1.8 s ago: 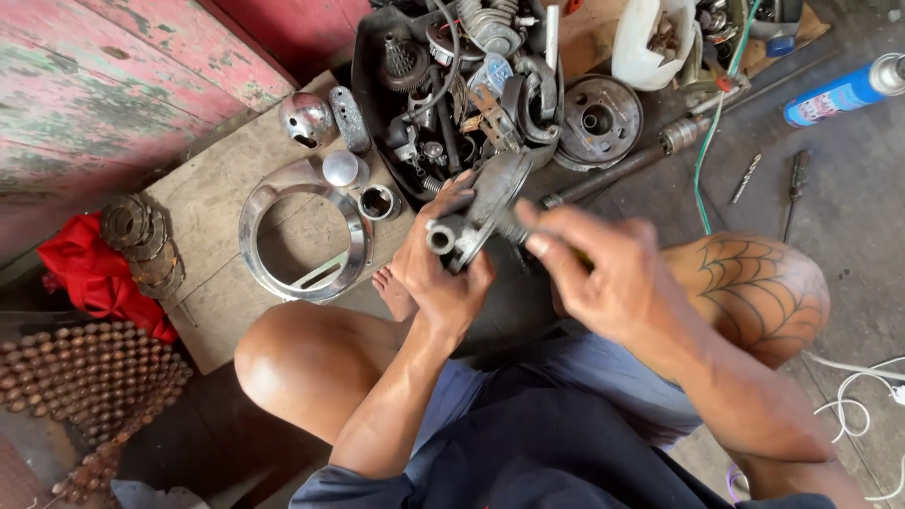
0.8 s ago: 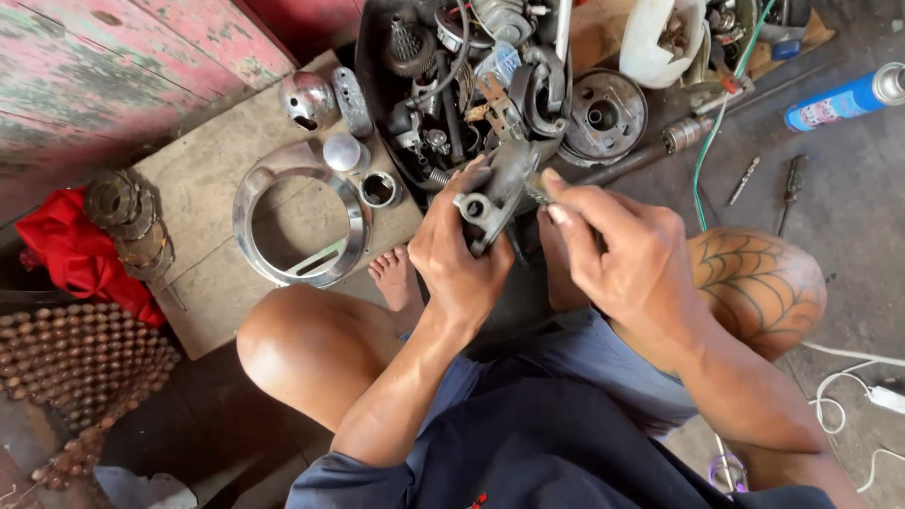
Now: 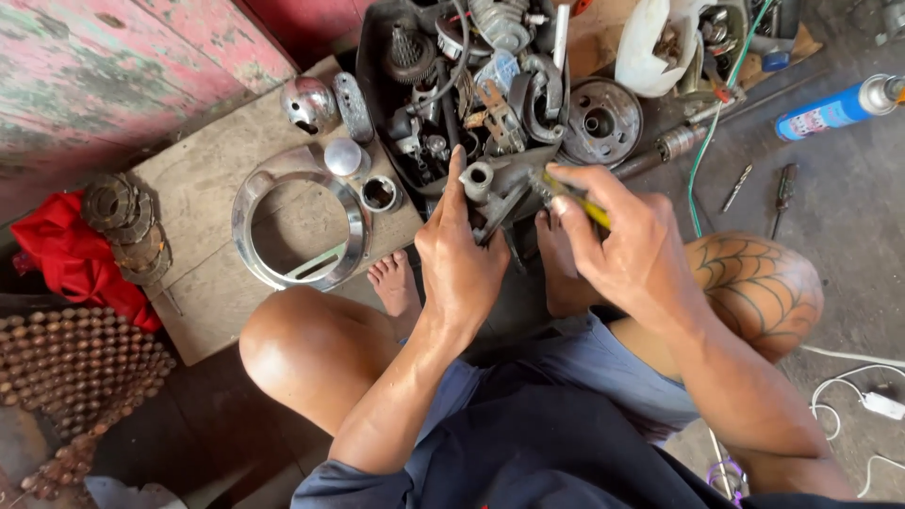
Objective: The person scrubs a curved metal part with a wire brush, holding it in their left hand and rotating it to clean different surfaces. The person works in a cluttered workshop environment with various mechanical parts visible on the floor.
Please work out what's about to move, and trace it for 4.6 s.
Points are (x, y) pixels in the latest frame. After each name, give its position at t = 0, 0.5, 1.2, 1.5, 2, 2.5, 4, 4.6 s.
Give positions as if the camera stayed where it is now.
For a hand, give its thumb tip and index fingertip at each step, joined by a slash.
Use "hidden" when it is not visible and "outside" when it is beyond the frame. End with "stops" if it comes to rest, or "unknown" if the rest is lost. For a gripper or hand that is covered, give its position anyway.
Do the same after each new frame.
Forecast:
curved grey metal cover: (506, 187) (545, 240) (531, 197) (566, 194) (577, 209) (572, 189) (521, 189) (526, 183)
yellow-handled wire brush: (580, 205) (640, 232) (645, 184) (680, 183) (631, 216) (703, 166) (572, 221) (580, 217)
left hand: (487, 221)/(454, 144) (505, 266)/(482, 176) (467, 225)/(475, 174) (533, 220)/(433, 141) (544, 274)/(510, 240) (524, 236)/(515, 197) (478, 240)/(480, 245) (501, 246)/(479, 233)
right hand: (563, 202)/(544, 179) (590, 218)/(600, 208) (577, 181)/(608, 154) (628, 165)/(639, 147) (614, 180)/(600, 195) (645, 183)/(686, 108) (560, 218)/(551, 207) (564, 212)/(551, 213)

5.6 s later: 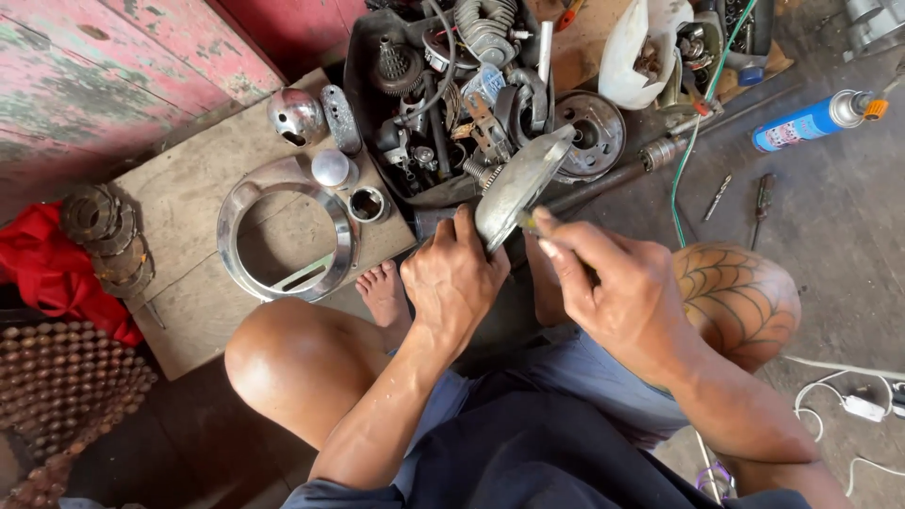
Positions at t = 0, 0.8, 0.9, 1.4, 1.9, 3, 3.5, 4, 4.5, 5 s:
yellow-handled wire brush: (564, 247) (590, 246) (615, 218) (629, 211) (613, 229) (560, 254) (583, 223) (575, 238) (586, 226) (602, 223)
left hand: (484, 246)/(463, 211) (494, 244)/(467, 205) (492, 241)/(470, 202) (493, 245)/(474, 204) (493, 241)/(472, 204) (486, 243)/(465, 213) (492, 240)/(467, 206) (492, 241)/(468, 212) (496, 245)/(472, 218) (503, 249)/(478, 217)
right hand: (545, 240)/(535, 245) (567, 243)/(562, 229) (591, 214)/(588, 202) (609, 204)/(606, 186) (588, 224)/(583, 203) (537, 244)/(528, 244) (569, 221)/(556, 222) (555, 232)/(547, 235) (567, 220)/(556, 218) (584, 216)/(573, 219)

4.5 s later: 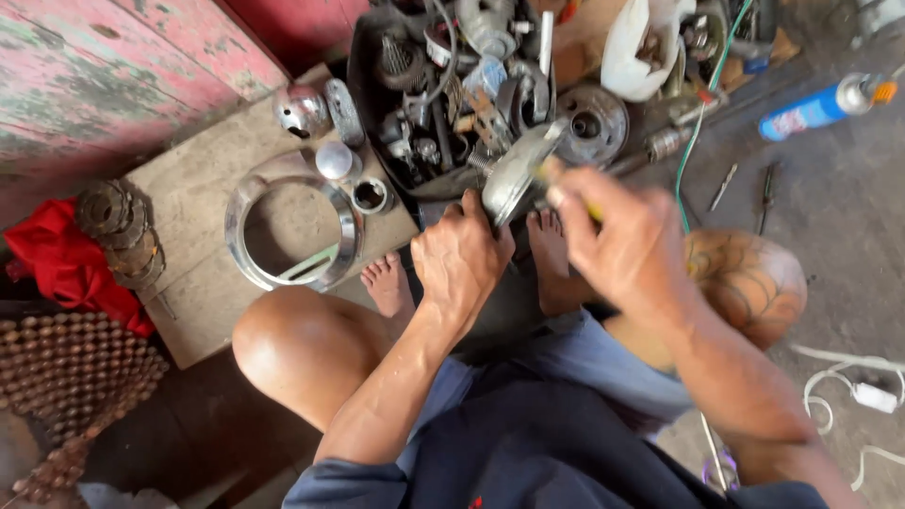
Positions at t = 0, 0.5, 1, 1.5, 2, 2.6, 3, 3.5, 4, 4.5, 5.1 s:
curved grey metal cover: (519, 173) (524, 177) (585, 205) (587, 201) (586, 202) (542, 199) (542, 199) (543, 212) (520, 162) (510, 153) (508, 160)
yellow-handled wire brush: (580, 201) (595, 196) (704, 137) (665, 137) (667, 150) (622, 158) (631, 161) (632, 165) (592, 185) (587, 181) (570, 194)
left hand: (495, 228)/(472, 201) (502, 231)/(476, 200) (533, 270)/(509, 211) (526, 233)/(512, 193) (546, 240)/(517, 187) (487, 238)/(500, 180) (489, 226)/(503, 179) (503, 235)/(509, 183) (489, 213)/(487, 150) (467, 206)/(470, 144) (479, 207)/(475, 154)
right hand: (562, 195)/(551, 193) (578, 191)/(567, 193) (689, 146)/(713, 80) (640, 139)/(650, 102) (626, 141)/(633, 148) (579, 180)/(593, 140) (592, 170)/(612, 160) (602, 169)/(620, 104) (572, 182)/(571, 166) (563, 176)/(566, 167) (550, 179)/(537, 187)

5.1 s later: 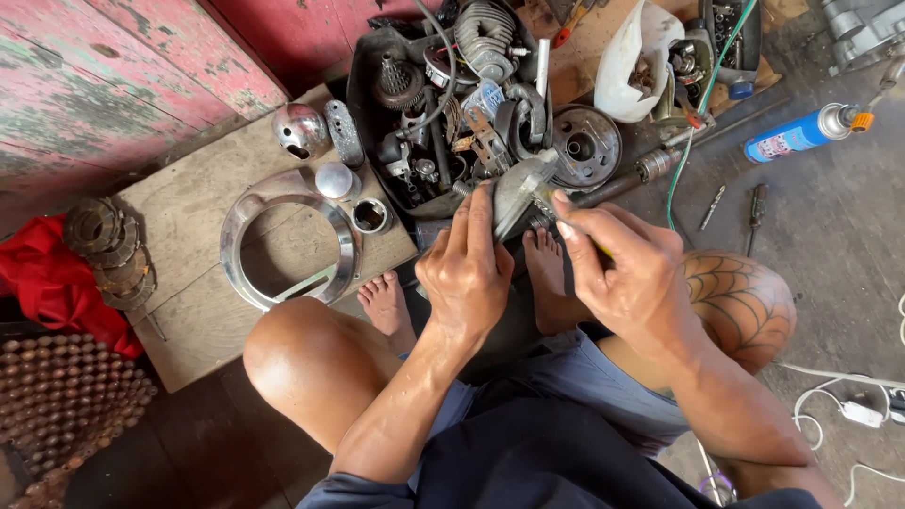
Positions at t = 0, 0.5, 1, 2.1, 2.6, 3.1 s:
curved grey metal cover: (518, 194) (516, 194) (519, 199) (519, 201) (524, 199) (526, 174)
yellow-handled wire brush: (583, 232) (564, 248) (574, 239) (587, 223) (586, 224) (585, 197)
left hand: (489, 238)/(485, 187) (482, 239)/(483, 188) (483, 235)/(485, 188) (488, 239)/(490, 184) (494, 234)/(497, 185) (489, 213)/(497, 164)
right hand: (563, 217)/(551, 224) (549, 238)/(536, 241) (554, 229)/(545, 232) (565, 214)/(555, 209) (567, 211)/(556, 213) (582, 187)/(577, 164)

